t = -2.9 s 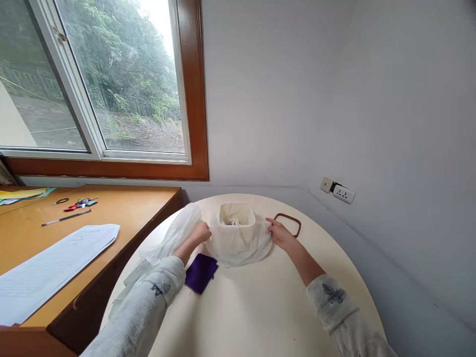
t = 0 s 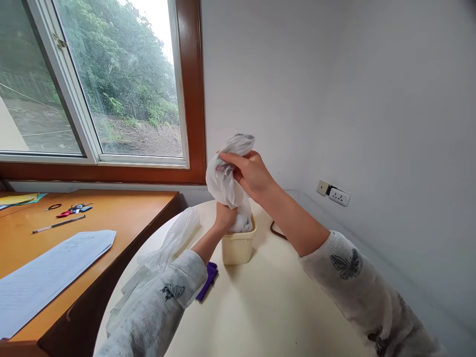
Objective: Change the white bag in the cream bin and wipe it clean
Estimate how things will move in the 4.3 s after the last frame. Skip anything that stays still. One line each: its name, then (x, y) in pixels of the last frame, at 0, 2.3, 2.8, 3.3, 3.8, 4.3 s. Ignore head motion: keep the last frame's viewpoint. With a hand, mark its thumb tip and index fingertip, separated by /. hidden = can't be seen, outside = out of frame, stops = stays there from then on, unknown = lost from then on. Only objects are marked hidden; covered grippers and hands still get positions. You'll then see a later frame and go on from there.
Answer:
white bag with trash: (232, 188) (238, 299) (237, 298) (235, 315) (235, 312) (242, 295)
brown bin rim ring: (279, 229) (261, 227) (256, 229) stops
left hand: (242, 200)/(238, 191) (244, 273)/(243, 273) (243, 265)/(248, 265) (247, 278)/(253, 269) (246, 290)/(251, 291) (241, 277)/(237, 277)
right hand: (221, 154)/(224, 156) (261, 244)/(260, 234) (270, 230)/(265, 219) (253, 270)/(249, 272) (271, 254)/(268, 256) (273, 258)/(275, 262)

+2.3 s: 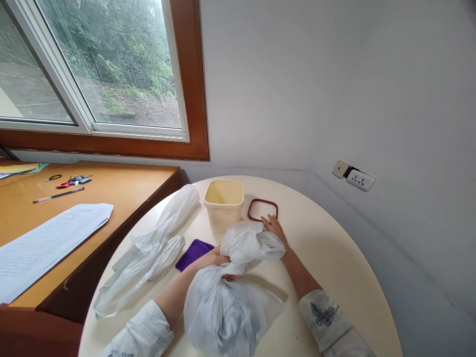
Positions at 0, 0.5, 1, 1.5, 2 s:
white bag with trash: (231, 296) (226, 304) (226, 311) (226, 311) (235, 293)
left hand: (240, 266)/(238, 265) (236, 263)/(244, 262) (241, 274)/(250, 261) (240, 288)/(246, 287) (234, 274)/(230, 274)
right hand: (263, 228)/(262, 217) (274, 218)/(269, 204) (251, 260)/(246, 261) (273, 246)/(270, 249) (275, 252)/(278, 256)

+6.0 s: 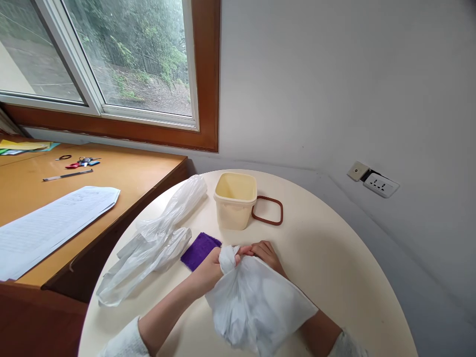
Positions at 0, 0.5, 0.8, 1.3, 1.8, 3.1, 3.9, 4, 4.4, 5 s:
white bag with trash: (253, 300) (259, 297) (261, 301) (256, 298) (253, 292) (251, 294) (249, 283) (248, 284) (244, 295) (246, 296)
left hand: (246, 261)/(253, 260) (250, 271)/(241, 281) (252, 269)/(242, 282) (250, 277)/(246, 282) (248, 279)/(252, 279) (246, 269)/(250, 265) (237, 269)/(246, 269) (237, 269)/(245, 269) (235, 277)/(239, 274) (239, 274)/(240, 283)
right hand: (250, 257)/(245, 259) (256, 267)/(260, 262) (264, 268)/(261, 264) (269, 258)/(257, 245) (256, 249)/(257, 251) (250, 265)/(246, 256) (289, 233)/(286, 235) (286, 237)/(282, 239) (234, 280)/(249, 276) (254, 268)/(257, 274)

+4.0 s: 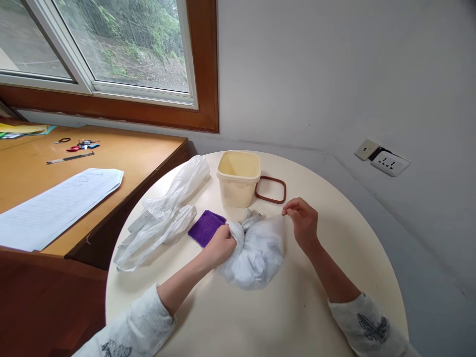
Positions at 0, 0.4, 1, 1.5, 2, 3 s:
white bag with trash: (251, 253) (248, 261) (249, 263) (248, 261) (256, 258) (251, 265)
left hand: (241, 241)/(249, 241) (239, 247)/(243, 245) (243, 244)/(243, 252) (243, 243)/(247, 248) (250, 244)/(254, 247) (252, 238)/(251, 232)
right hand: (288, 211)/(284, 212) (238, 249)/(252, 246) (256, 239)/(260, 244) (248, 240)/(257, 243) (260, 231)/(265, 236) (253, 231)/(256, 230)

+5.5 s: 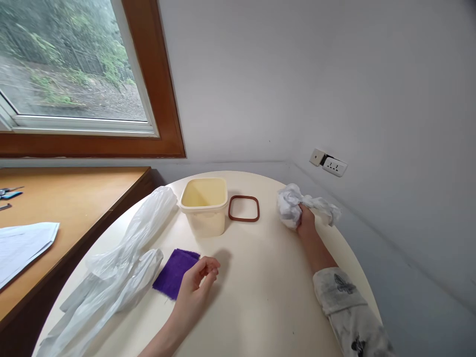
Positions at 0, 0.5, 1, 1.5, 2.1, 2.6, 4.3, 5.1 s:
cream plastic bin: (205, 206) (205, 206) (205, 206) (205, 206) (205, 206) (205, 206) (238, 270) (236, 262)
white bag with trash: (296, 206) (289, 197) (295, 205) stops
purple cloth: (175, 273) (175, 273) (181, 278) (181, 292) (192, 289) (228, 252) (261, 228) (226, 257)
left hand: (217, 268)/(220, 272) (208, 259)/(210, 262) (173, 251)/(177, 249) (186, 253)/(190, 249) (184, 248)/(181, 244) (198, 226)/(173, 191) (227, 310)/(216, 268) (238, 292)/(214, 258)
right hand: (298, 203)/(298, 203) (297, 200)/(296, 199) (292, 223)/(288, 222) (186, 322)/(181, 297) (200, 287)/(199, 292) (232, 243)/(230, 241) (259, 231)/(256, 236) (221, 248)/(221, 244)

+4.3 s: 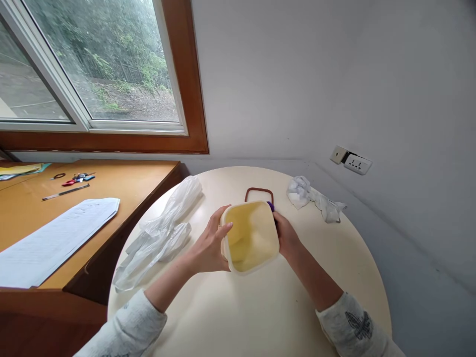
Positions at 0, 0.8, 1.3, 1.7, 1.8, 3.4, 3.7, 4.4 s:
cream plastic bin: (250, 237) (249, 229) (243, 227) (241, 226) (241, 226) (246, 232) (250, 233) (247, 228)
purple cloth: (271, 206) (241, 224) (234, 230) (232, 238) (232, 238) (237, 249) (241, 256) (238, 237)
left hand: (240, 265)/(234, 223) (249, 255)/(232, 217) (246, 256)/(225, 216) (244, 258)/(221, 214) (244, 258)/(221, 213) (244, 260)/(218, 218) (246, 264)/(223, 224) (244, 257)/(222, 219)
right hand: (269, 210)/(267, 214) (237, 218)/(237, 217) (233, 229)/(230, 223) (238, 247)/(237, 244) (236, 248)/(235, 243) (250, 251)/(250, 264) (250, 260)/(251, 273) (248, 251)/(247, 255)

